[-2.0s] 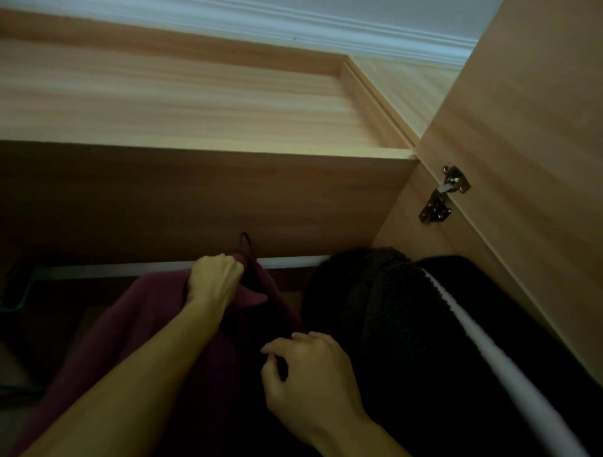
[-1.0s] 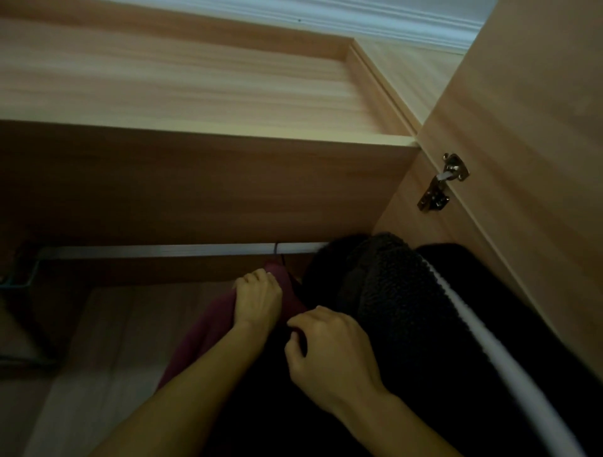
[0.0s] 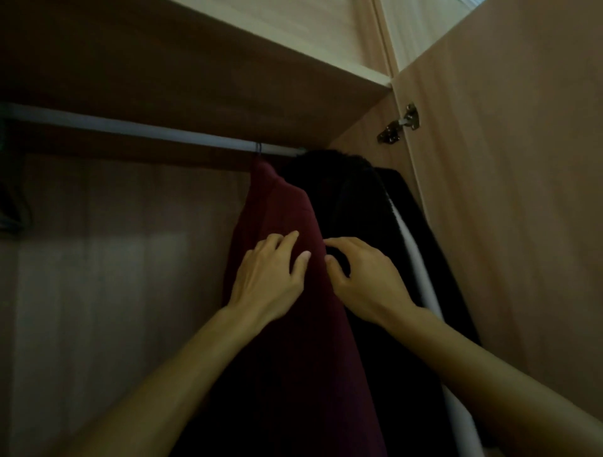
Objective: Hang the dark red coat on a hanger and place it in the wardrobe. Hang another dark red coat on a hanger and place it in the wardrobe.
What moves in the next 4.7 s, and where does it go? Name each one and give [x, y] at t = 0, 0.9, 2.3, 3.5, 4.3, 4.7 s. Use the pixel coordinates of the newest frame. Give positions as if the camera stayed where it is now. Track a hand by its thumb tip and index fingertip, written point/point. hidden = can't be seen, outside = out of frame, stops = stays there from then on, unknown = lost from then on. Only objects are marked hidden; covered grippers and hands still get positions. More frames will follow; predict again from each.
right hand: [325, 252]/[322, 233] outside unknown

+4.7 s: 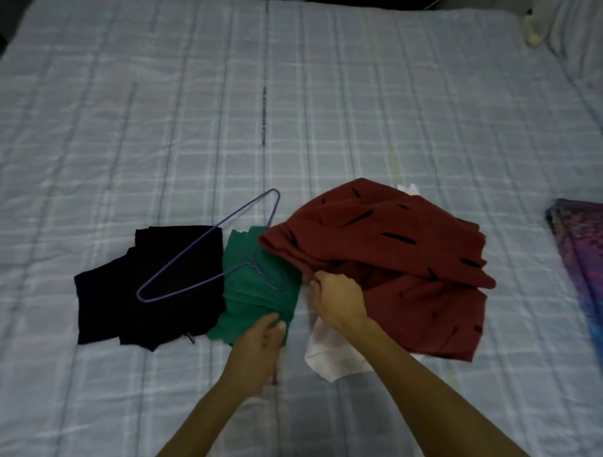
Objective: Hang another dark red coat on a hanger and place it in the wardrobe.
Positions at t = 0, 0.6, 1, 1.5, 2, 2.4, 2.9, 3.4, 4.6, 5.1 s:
dark red coat with black dashes: [391, 264] [358, 330] [234, 415] [226, 361] [224, 350] [232, 354] [241, 363] [239, 343] outside hidden
purple wire hanger: [221, 250] [221, 250] [221, 250] [221, 250] [242, 228] [257, 181] [241, 250] [251, 253] hidden hidden
left hand: [287, 320]/[287, 314] [216, 328]/[243, 308] [129, 426]/outside [177, 413]/[153, 434] [183, 413]/[150, 432] [198, 428]/[165, 441] [198, 342]/[174, 363] [188, 315]/[173, 339] unknown
right hand: [317, 280]/[319, 290] [247, 339]/[249, 347] [214, 347]/[197, 301] [192, 280]/[188, 274] [159, 270]/[156, 266] [240, 147]/[233, 112] [286, 269]/[290, 261] [208, 282]/[209, 248] unknown

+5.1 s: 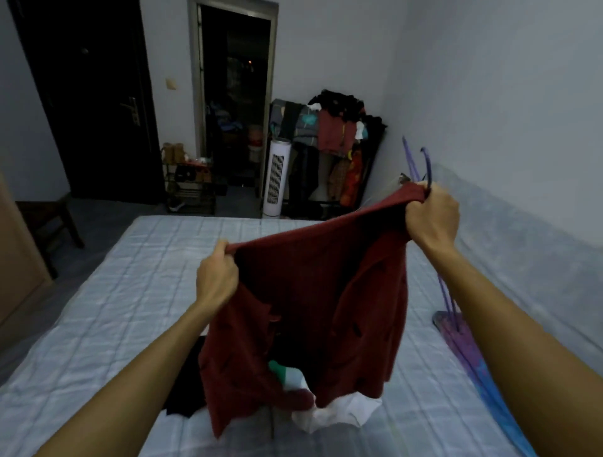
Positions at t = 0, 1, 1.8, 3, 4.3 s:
dark red coat with black dashes: [311, 306] [321, 392] [312, 380] [328, 362] [311, 365]
purple wire hanger: [429, 226] [384, 303] [370, 324] [359, 304] [304, 292]
left hand: [226, 255]/[234, 255] [287, 268]/[291, 270] [276, 259]/[285, 252] [333, 280]/[321, 278] [269, 277]/[257, 276]
right hand: [419, 200]/[412, 191] [394, 274]/[383, 276] [365, 293]/[355, 299] [370, 280]/[368, 269] [398, 286]/[399, 289]

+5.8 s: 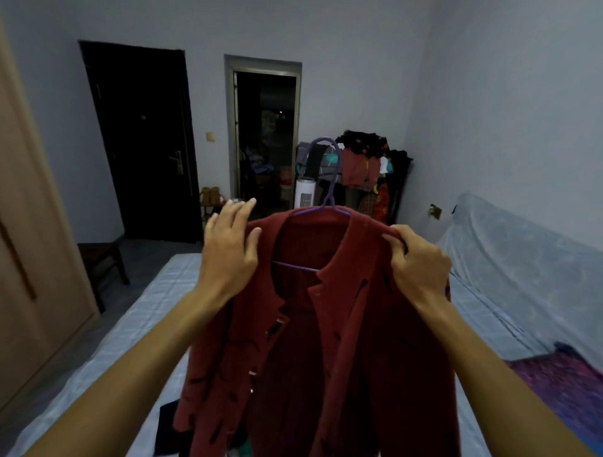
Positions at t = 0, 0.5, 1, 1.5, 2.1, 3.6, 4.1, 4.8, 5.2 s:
dark red coat with black dashes: [320, 339] [317, 327] [309, 336] [333, 344] [307, 360] [138, 398] outside hidden hidden
purple wire hanger: [318, 236] [318, 231] [315, 241] [327, 243] [320, 266] outside hidden hidden hidden
left hand: [255, 229]/[253, 202] [250, 215]/[250, 222] [246, 240]/[243, 216] [237, 263]/[241, 264] [293, 263]/[292, 276] outside unknown
right hand: [388, 231]/[388, 231] [397, 247]/[399, 246] [371, 227]/[370, 226] [380, 239]/[382, 230] [358, 272]/[355, 265] [116, 223]/[130, 223] unknown

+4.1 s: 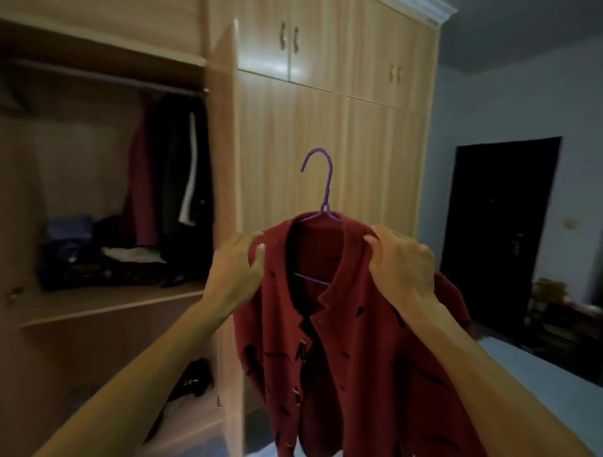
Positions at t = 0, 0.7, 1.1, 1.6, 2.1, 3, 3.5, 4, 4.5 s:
dark red coat with black dashes: [349, 344] [141, 257] [121, 218] [118, 177] [122, 148] [149, 138] [149, 147] [141, 170] [141, 170]
purple wire hanger: [320, 240] [118, 183] [97, 162] [98, 131] [106, 101] [132, 93] stops
left hand: [261, 246]/[262, 235] [80, 192]/[85, 187] [71, 170]/[73, 166] [74, 134]/[74, 131] [78, 110]/[81, 109] [115, 111]/[117, 112] [111, 120]/[113, 121] [96, 142]/[100, 141] [88, 170]/[91, 168]
right hand: [371, 236]/[376, 239] [151, 175]/[159, 172] [124, 153]/[130, 152] [118, 124]/[122, 123] [120, 102]/[124, 105] [139, 98]/[140, 102] [134, 109]/[137, 106] [110, 137]/[113, 134] [104, 164]/[104, 159]

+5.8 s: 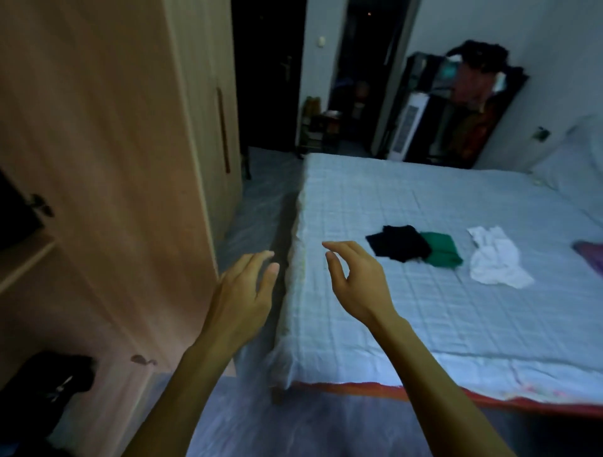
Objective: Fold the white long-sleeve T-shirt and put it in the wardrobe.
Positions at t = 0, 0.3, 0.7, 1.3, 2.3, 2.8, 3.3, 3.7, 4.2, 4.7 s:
white long-sleeve T-shirt: [497, 257] [497, 257] [497, 257] [497, 257] [497, 257] [508, 253] [534, 232] [522, 229] [518, 223] [496, 213]
left hand: [275, 263]/[275, 254] [419, 261]/[403, 257] [529, 268]/[502, 263] [527, 245]/[516, 246] [489, 293]/[486, 283] [485, 274]/[487, 274] [519, 226]/[525, 224] [553, 203]/[540, 205] [540, 169]/[558, 169] [530, 142]/[549, 142]
right hand: [330, 253]/[323, 244] [452, 269]/[441, 261] [546, 280]/[535, 273] [549, 255]/[541, 254] [518, 299]/[513, 288] [527, 280]/[520, 280] [557, 240]/[547, 239] [548, 203]/[544, 197] [553, 185]/[543, 170] [532, 188]/[528, 187]

